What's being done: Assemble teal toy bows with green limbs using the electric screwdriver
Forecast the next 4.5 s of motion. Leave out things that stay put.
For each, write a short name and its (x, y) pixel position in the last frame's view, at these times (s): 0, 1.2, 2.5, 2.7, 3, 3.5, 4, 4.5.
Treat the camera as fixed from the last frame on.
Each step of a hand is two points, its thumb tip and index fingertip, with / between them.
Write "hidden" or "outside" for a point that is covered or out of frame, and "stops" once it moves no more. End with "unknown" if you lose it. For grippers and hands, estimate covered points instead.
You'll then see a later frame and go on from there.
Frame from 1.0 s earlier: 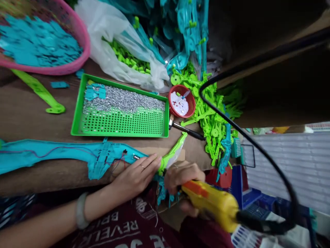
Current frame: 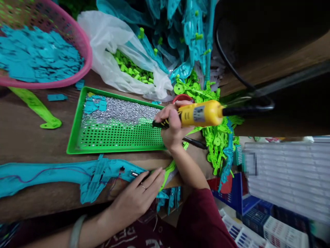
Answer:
yellow electric screwdriver: (192, 115) hidden (225, 125) (259, 169) (231, 154) (258, 146) (168, 68) outside
teal bow half with wiring: (96, 176) (96, 176) (96, 176) (96, 176) (96, 176) (96, 176) (96, 176) (105, 170)
left hand: (151, 191)/(163, 177) (148, 194)/(159, 180) (150, 195)/(162, 181) (147, 198)/(161, 184) (148, 197)/(161, 183) (157, 185)/(167, 174) (69, 202)/(82, 188) (101, 192)/(116, 181)

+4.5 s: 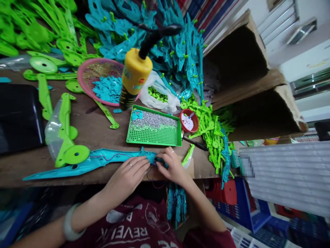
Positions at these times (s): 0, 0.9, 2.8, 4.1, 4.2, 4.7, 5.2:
teal bow half with wiring: (143, 158) (145, 156) (160, 173) (146, 161) stops
right hand: (156, 161)/(155, 158) (152, 154)/(149, 156) (170, 180)/(170, 167) (163, 163)/(161, 162) (164, 163)/(163, 164) (167, 168)/(164, 165) (169, 169)/(166, 169)

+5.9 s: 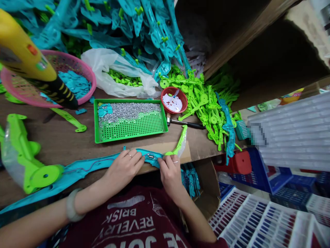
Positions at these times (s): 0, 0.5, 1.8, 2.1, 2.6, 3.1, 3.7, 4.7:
left hand: (138, 160)/(143, 158) (138, 160)/(143, 158) (137, 160)/(144, 157) (133, 167)/(140, 160) (129, 169)/(137, 161) (135, 168)/(139, 162) (127, 170)/(137, 162) (127, 170)/(135, 162)
right hand: (160, 163)/(157, 160) (160, 165)/(156, 161) (156, 171)/(152, 163) (155, 176)/(153, 164) (152, 173)/(154, 162) (151, 172)/(154, 164) (136, 158)/(132, 155) (142, 154)/(139, 153)

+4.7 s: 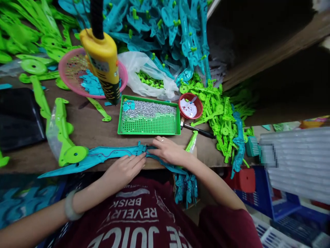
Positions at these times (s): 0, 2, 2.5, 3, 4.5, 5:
teal bow half with wiring: (140, 151) (141, 164) stops
teal bow cover half: hidden (195, 13) (201, 136) (168, 143) (155, 135) (143, 149)
left hand: (138, 165)/(146, 159) (202, 35)/(203, 50) (184, 185)/(187, 175) (182, 174)/(189, 169) (99, 164)/(103, 150) (71, 173)/(47, 157)
right hand: (154, 153)/(151, 152) (207, 163)/(203, 158) (218, 152)/(227, 122) (155, 155)/(158, 128) (145, 139)/(148, 125) (130, 153)/(130, 140)

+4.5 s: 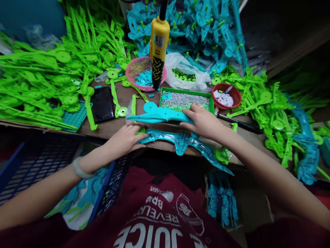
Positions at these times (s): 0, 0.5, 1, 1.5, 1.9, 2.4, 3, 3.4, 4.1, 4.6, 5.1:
teal bow cover half: (191, 121) (179, 135) (182, 136) (190, 128) (196, 133) (180, 134) (176, 143) (178, 145) (185, 149) (212, 157) (219, 159)
green bow limb with clear blade: (228, 146) (228, 146) (228, 146) (228, 146) (228, 146) (228, 146) (228, 146) (228, 146) (228, 146) (232, 155) (239, 158)
green bow limb with clear blade: (133, 110) (133, 110) (133, 110) (124, 115) (121, 118) (133, 116) stops
left hand: (144, 144)/(147, 133) (127, 144)/(117, 129) (120, 142)/(115, 130) (119, 147)/(130, 140) (121, 157)/(131, 152) (100, 139)/(95, 133) (164, 184)/(171, 184) (193, 173)/(200, 170) (212, 173)/(225, 153) (207, 175)/(237, 165) (212, 178)/(243, 167)
right hand: (182, 124)/(184, 114) (168, 137)/(168, 126) (168, 139)/(171, 130) (183, 130)/(172, 109) (191, 139)/(180, 115) (172, 137)/(173, 129) (165, 143)/(170, 134) (163, 146)/(170, 132) (230, 175)/(226, 170) (223, 181)/(217, 170) (231, 188)/(225, 183)

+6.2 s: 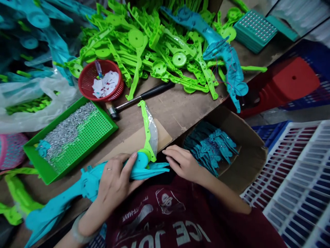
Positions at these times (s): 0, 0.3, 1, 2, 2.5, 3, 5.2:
teal bow cover half: (91, 183) (93, 177) (97, 174) (94, 176) (103, 169) stops
left hand: (143, 171)/(135, 152) (141, 174)/(135, 151) (135, 170)/(142, 158) (136, 173)/(133, 158) (103, 181)/(96, 168) (65, 159)/(74, 138) (90, 196)/(92, 180)
right hand: (169, 158)/(162, 153) (168, 155)/(160, 151) (171, 152)/(162, 148) (153, 142)/(136, 135) outside outside unknown

